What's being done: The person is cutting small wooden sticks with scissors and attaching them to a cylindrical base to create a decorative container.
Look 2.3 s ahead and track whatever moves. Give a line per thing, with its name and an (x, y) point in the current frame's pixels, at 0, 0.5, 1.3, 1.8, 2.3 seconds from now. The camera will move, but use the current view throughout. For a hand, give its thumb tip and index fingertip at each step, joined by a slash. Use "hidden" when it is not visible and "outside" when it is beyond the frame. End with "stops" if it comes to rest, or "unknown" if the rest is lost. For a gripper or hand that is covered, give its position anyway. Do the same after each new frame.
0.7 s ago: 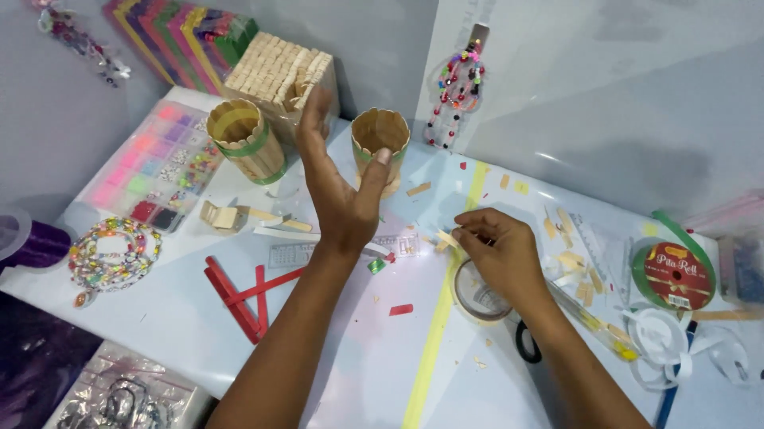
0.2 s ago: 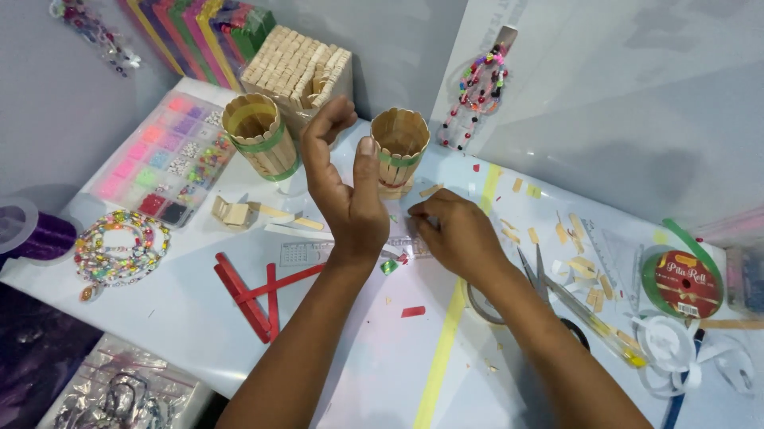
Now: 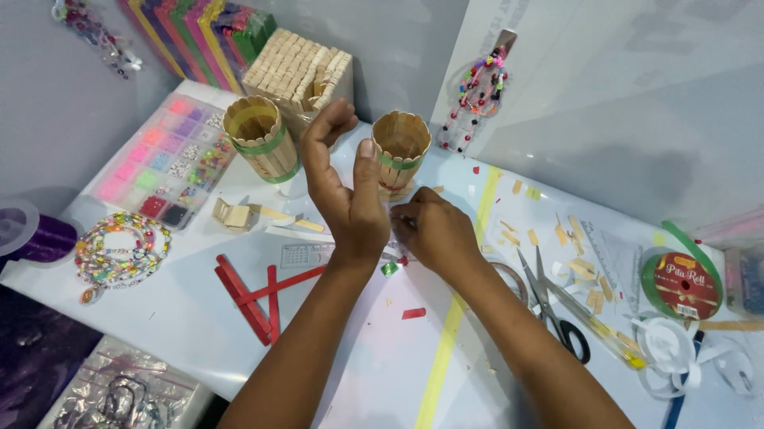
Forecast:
small green ribbon piece: (389, 269) (389, 269) (462, 245) (509, 229) (508, 234)
left hand: (366, 145)/(340, 103) (365, 144)/(341, 105) (377, 150)/(362, 112) (517, 217)/(520, 213) (518, 226)/(520, 226)
right hand: (399, 226)/(394, 216) (404, 243)/(399, 243) (419, 250)/(416, 243) (522, 238)/(522, 220) (535, 241)/(541, 223)

